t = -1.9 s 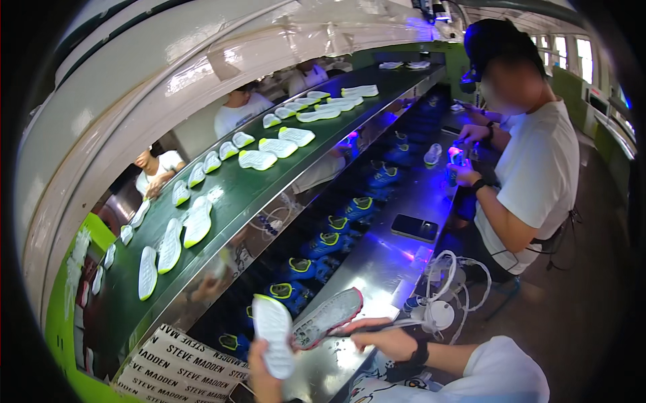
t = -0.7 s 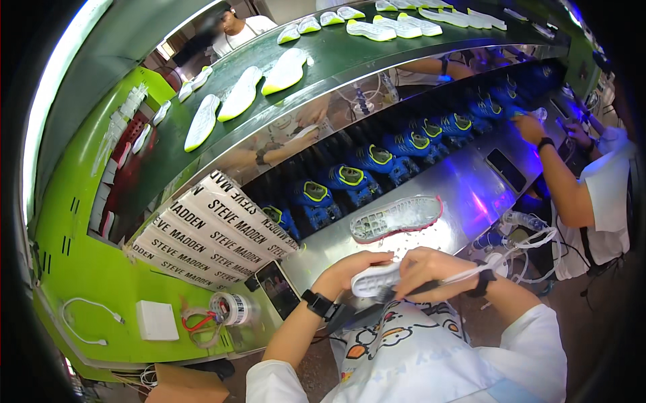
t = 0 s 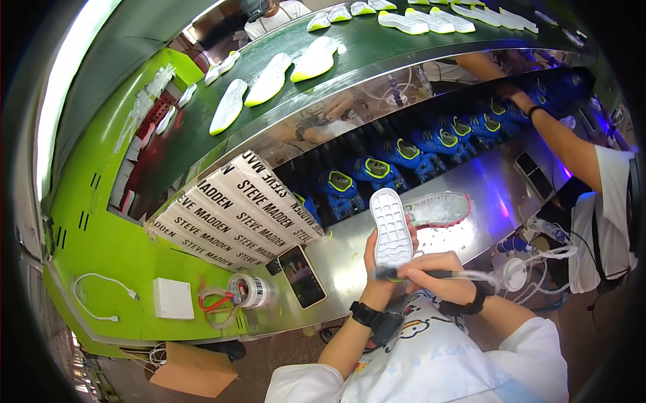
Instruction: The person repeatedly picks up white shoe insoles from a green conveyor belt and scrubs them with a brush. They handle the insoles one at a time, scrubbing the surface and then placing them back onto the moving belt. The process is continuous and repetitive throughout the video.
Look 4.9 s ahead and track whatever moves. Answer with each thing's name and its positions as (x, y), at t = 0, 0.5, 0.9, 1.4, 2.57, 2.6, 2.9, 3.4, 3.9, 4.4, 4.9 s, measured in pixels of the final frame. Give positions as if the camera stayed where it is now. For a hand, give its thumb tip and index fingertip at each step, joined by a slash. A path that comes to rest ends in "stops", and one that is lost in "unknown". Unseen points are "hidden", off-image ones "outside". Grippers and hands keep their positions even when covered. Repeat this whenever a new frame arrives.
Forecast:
black brush with hose: (416, 273) (449, 268) (457, 269) (500, 221) (456, 230) (458, 233) (435, 249) (440, 281) (460, 241) (462, 254) (472, 264)
white sole with lime tip: (391, 232) (414, 230) (432, 245) (357, 24) stops
white sole with lime tip: (403, 23) (403, 23) (403, 23) (403, 23) (415, 241) (417, 245) (407, 239) (429, 252) (421, 231) (417, 226) (456, 232)
left hand: (376, 228)/(401, 212) (399, 218)/(425, 219) (433, 227)/(441, 231) (391, 54)/(419, 54) (394, 240)/(414, 230) (395, 242)/(420, 237) (387, 243)/(406, 234) (417, 228)/(432, 236) (406, 230)/(425, 213) (395, 221)/(425, 210) (446, 222)/(456, 229)
right hand: (412, 274)/(403, 273) (438, 274)/(430, 275) (458, 274)/(451, 271) (515, 214)/(496, 217) (461, 235)/(458, 223) (453, 237)/(449, 226) (429, 256)/(426, 243) (441, 290)/(427, 285) (455, 251)/(448, 235) (448, 256)/(439, 261) (467, 274)/(458, 272)

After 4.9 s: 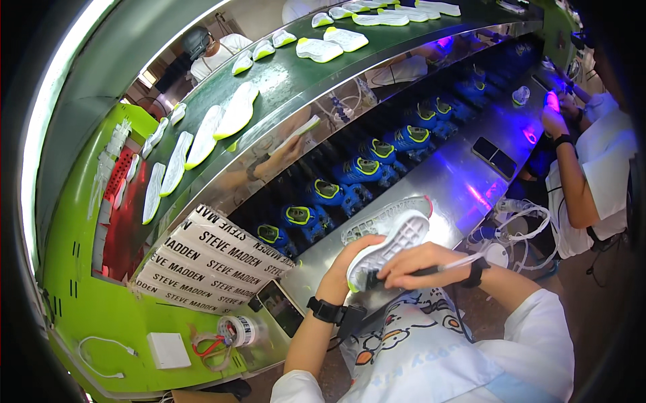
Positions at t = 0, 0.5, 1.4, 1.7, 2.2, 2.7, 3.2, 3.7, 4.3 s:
black brush with hose: (406, 274) (447, 239) (463, 211) (475, 207) (402, 280) (403, 280) (425, 252) (408, 283) (433, 270)
white sole with lime tip: (387, 249) (380, 236) (273, 79) stops
white sole with lime tip: (319, 49) (319, 49) (300, 52) (342, 107) (375, 271) (383, 256) (390, 249) (372, 248) (410, 243)
left hand: (380, 240)/(393, 243) (365, 222)/(390, 218) (293, 58)/(294, 64) (321, 134)/(331, 118) (354, 276)/(372, 262) (359, 247)/(382, 242) (365, 248)/(388, 231) (353, 248)/(374, 227) (393, 232)/(413, 234)
right hand: (402, 284)/(394, 284) (438, 238)/(427, 242) (471, 207)/(458, 203) (480, 218)/(475, 203) (394, 285)/(389, 275) (404, 290)/(388, 287) (426, 263)/(416, 252) (401, 290)/(393, 289) (431, 277)/(423, 282)

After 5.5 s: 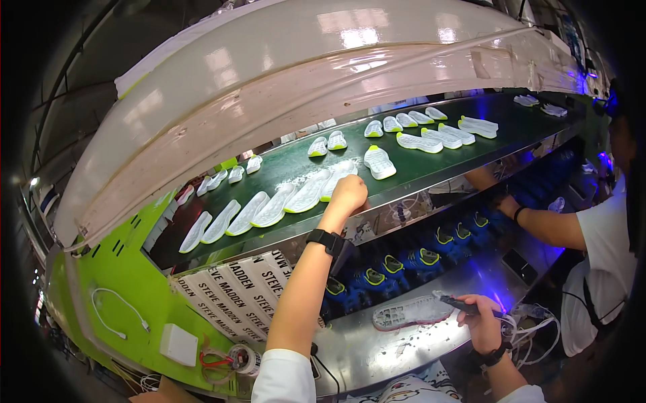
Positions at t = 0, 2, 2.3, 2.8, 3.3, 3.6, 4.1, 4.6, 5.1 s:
black brush with hose: (466, 306) (439, 360) (433, 333) (421, 351) (441, 341) (451, 346) (489, 298) (482, 309) (491, 301)
white sole with lime tip: (380, 161) (402, 360) (404, 321) (398, 319) (429, 321) (432, 332) (384, 181) (375, 178) (375, 178)
white sole with lime tip: (419, 142) (419, 142) (419, 142) (419, 142) (419, 142) (419, 142) (419, 142) (407, 143) (426, 180)
left hand: (362, 186)/(361, 189) (413, 335)/(418, 352) (388, 322)/(406, 309) (381, 318)/(406, 308) (418, 314)/(432, 317) (431, 319)/(438, 325) (384, 190)/(406, 179) (425, 159)/(418, 146) (414, 193)/(406, 181)
right hand: (482, 298)/(468, 302) (438, 368)/(427, 366) (427, 337)/(422, 328) (419, 343)/(412, 351) (437, 346)/(429, 348) (448, 351)/(443, 350) (509, 287)/(492, 297) (499, 305)/(485, 304) (495, 306)/(493, 296)

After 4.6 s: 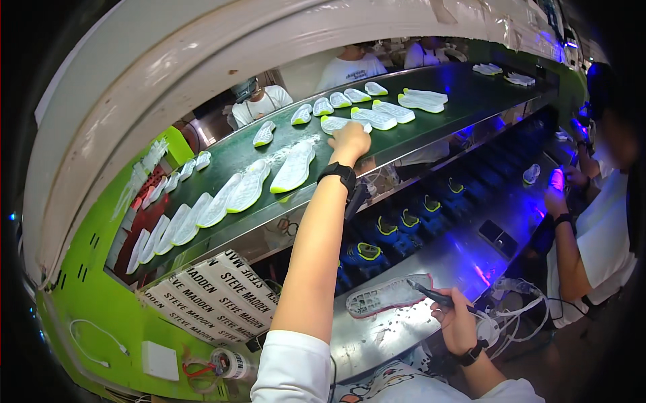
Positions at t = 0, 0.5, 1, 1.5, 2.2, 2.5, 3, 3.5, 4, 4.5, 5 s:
black brush with hose: (436, 296) (446, 288) (379, 350) (393, 347) (409, 312) (402, 341) (429, 336) (457, 312) (479, 277) (479, 277) (439, 320)
white sole with lime tip: (344, 125) (359, 165) (372, 332) (376, 321) (382, 322) (373, 316) (395, 312) (409, 316) (328, 150) stops
white sole with lime tip: (374, 118) (374, 118) (374, 118) (374, 118) (374, 118) (374, 118) (374, 118) (374, 118) (374, 118) (365, 131) (399, 303)
left hand: (364, 140)/(357, 127) (344, 182)/(338, 168) (354, 334)/(372, 325) (355, 315)/(378, 312) (368, 316)/(384, 301) (357, 312)/(374, 294) (382, 301)/(406, 297) (410, 300)/(419, 303) (394, 142)/(413, 141) (354, 136)/(347, 133) (381, 304)/(394, 292)
right hand: (455, 292)/(440, 291) (450, 293)/(448, 281) (380, 357)/(375, 348) (393, 355)/(381, 350) (404, 317)/(401, 306) (394, 341)/(387, 339) (419, 340)/(413, 344) (452, 314)/(449, 321) (493, 264)/(478, 275) (478, 281)/(477, 268) (439, 328)/(430, 323)

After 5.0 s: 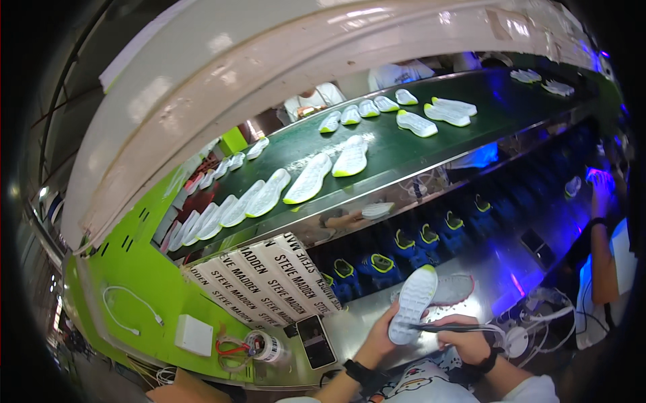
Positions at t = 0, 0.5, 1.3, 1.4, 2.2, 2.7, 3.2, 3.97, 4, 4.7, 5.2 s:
black brush with hose: (444, 327) (417, 350) (452, 318) (443, 327) (451, 334) (468, 333) (507, 289) (501, 292) (504, 290) (463, 320) (469, 344)
white sole with lime tip: (413, 304) (402, 315) (426, 314) (421, 313) (433, 304) (446, 316) (407, 149) (396, 151) stops
white sole with lime tip: (417, 123) (417, 123) (417, 123) (417, 123) (417, 123) (417, 123) (417, 123) (425, 125) (434, 127) (435, 313) (458, 326)
left hand: (397, 302)/(413, 294) (385, 318)/(408, 310) (399, 306)/(426, 302) (404, 312)/(427, 300) (417, 295)/(443, 296) (447, 305)/(451, 308) (407, 166)/(424, 157) (423, 130)/(418, 129) (426, 129)/(421, 127) (417, 315)/(435, 308) (448, 309)/(461, 313)
right hand: (441, 335)/(435, 328) (416, 353)/(410, 344) (453, 327)/(448, 318) (437, 336)/(432, 329) (444, 337)/(438, 339) (467, 337)/(462, 339) (521, 283)/(506, 290) (503, 297)/(504, 285) (505, 296)/(505, 285) (457, 329)/(455, 317) (470, 352)/(461, 349)

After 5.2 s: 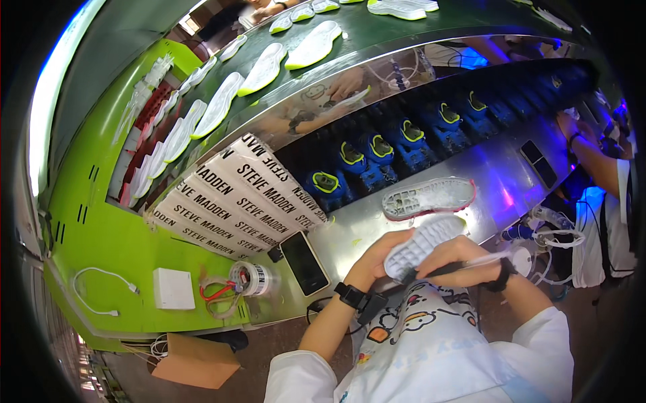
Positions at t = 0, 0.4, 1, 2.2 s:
black brush with hose: (434, 271) (448, 236) (433, 248) (500, 185)
white sole with lime tip: (424, 245) (414, 225) (402, 216) (350, 17)
left hand: (409, 225)/(425, 229) (394, 219)/(421, 211) (384, 212)/(411, 197) (370, 40)/(405, 35)
right hand: (436, 281)/(425, 276) (446, 248)/(438, 233) (428, 244)/(421, 256) (511, 180)/(499, 179)

